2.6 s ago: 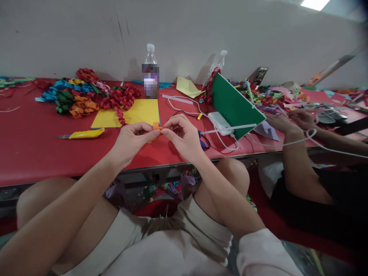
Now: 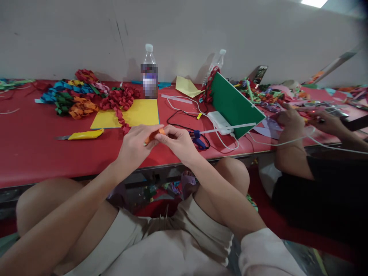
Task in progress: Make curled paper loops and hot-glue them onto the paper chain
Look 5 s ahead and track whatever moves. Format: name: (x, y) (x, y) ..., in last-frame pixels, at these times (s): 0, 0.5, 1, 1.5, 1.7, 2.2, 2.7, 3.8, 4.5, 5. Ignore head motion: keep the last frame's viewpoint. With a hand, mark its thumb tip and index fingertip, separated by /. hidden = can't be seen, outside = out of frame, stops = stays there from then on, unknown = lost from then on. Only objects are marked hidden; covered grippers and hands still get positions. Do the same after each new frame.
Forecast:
paper chain with orange, pale green and red loops: (154, 136) (155, 137) (155, 136) (155, 135) (154, 133) (149, 133) (143, 134) (151, 135) stops
left hand: (161, 137)/(162, 128) (160, 138)/(165, 130) (159, 138)/(165, 128) (160, 137)/(165, 126) (160, 135)/(163, 124) (156, 133)/(160, 121) (149, 136)/(154, 125) (159, 137)/(159, 125) (152, 128)/(150, 124) (154, 134)/(150, 130)
right hand: (155, 136)/(160, 139) (157, 136)/(164, 140) (158, 135)/(164, 139) (158, 132)/(164, 137) (157, 132)/(161, 135) (148, 129)/(158, 133) (144, 133)/(153, 135) (157, 131)/(162, 137) (155, 132)/(156, 131) (154, 134)/(155, 135)

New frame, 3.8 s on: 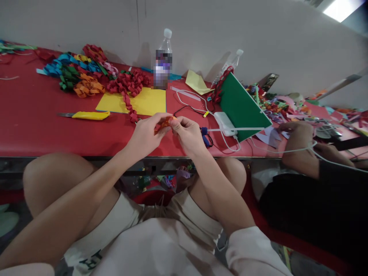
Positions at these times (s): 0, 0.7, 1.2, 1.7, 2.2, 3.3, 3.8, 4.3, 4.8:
paper chain with orange, pale green and red loops: (163, 123) (162, 123) (162, 125) (147, 116) (164, 125) (168, 117) (125, 34) (135, 87) (135, 87)
left hand: (170, 127)/(171, 115) (165, 117)/(162, 113) (167, 123)/(161, 118) (150, 105)/(149, 105) (168, 128)/(167, 118) (157, 128)/(159, 118) (123, 53)/(112, 35) (142, 100)/(143, 95) (141, 109)/(146, 104)
right hand: (171, 120)/(172, 128) (168, 121)/(167, 121) (166, 123)/(166, 124) (172, 122)/(165, 131) (174, 117)/(173, 123) (193, 106)/(183, 117) (139, 48)/(137, 63) (135, 90)/(141, 101) (163, 86)/(169, 79)

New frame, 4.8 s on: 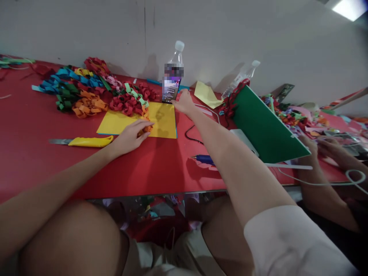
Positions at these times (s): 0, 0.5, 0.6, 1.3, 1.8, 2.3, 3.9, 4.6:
left hand: (150, 131)/(155, 124) (150, 132)/(154, 128) (150, 133)/(154, 129) (150, 132)/(154, 129) (150, 132)/(155, 130) (150, 135)/(156, 133) (147, 133)/(154, 131) (139, 133)/(152, 131)
right hand: (173, 101)/(178, 92) (181, 81)/(180, 93) (185, 80)/(182, 92) (176, 91)/(176, 92) (180, 91)/(178, 91) (175, 95)/(175, 91) unknown

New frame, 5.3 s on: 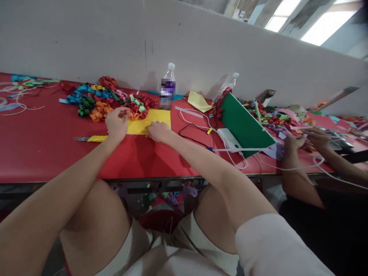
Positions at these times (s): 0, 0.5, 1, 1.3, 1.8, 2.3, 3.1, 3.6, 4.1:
yellow paper sheet: (141, 122) (142, 121) (139, 123) (139, 124) (145, 124) (143, 160) (148, 168) (146, 166) (142, 161)
left hand: (130, 114)/(130, 111) (133, 111)/(134, 108) (129, 112)/(132, 105) (129, 112)/(131, 110) (119, 105)/(124, 104) (123, 156)/(125, 138) (140, 156)/(143, 143) (132, 181)/(134, 164) (125, 182)/(122, 159)
right hand: (146, 136)/(148, 130) (148, 134)/(149, 136) (150, 130)/(151, 126) (154, 120)/(152, 122) (161, 127)/(154, 130) (160, 182)/(156, 178) (163, 172)/(148, 161) (159, 169)/(149, 163) (160, 168)/(150, 160)

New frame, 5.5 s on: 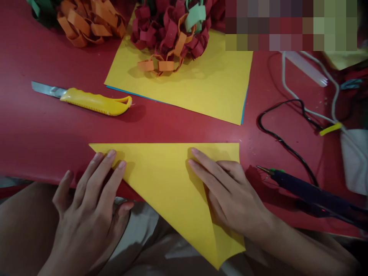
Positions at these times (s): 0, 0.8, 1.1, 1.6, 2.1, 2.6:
yellow paper sheet: (178, 188) (178, 188) (179, 190) (184, 191) (183, 190) (183, 195)
left hand: (126, 196)/(123, 163) (128, 192)/(125, 158) (108, 182)/(102, 145) (125, 195)/(122, 169) (116, 201)/(113, 170) (134, 215)/(140, 175)
right hand: (208, 183)/(189, 161) (211, 181)/(191, 160) (210, 182)/(192, 161) (210, 182)/(190, 163) (210, 183)/(188, 170) (209, 186)/(187, 170)

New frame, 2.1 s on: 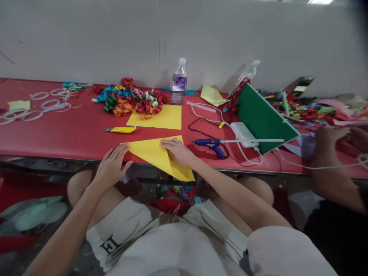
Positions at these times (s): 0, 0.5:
left hand: (131, 161)/(131, 146) (139, 161)/(141, 146)

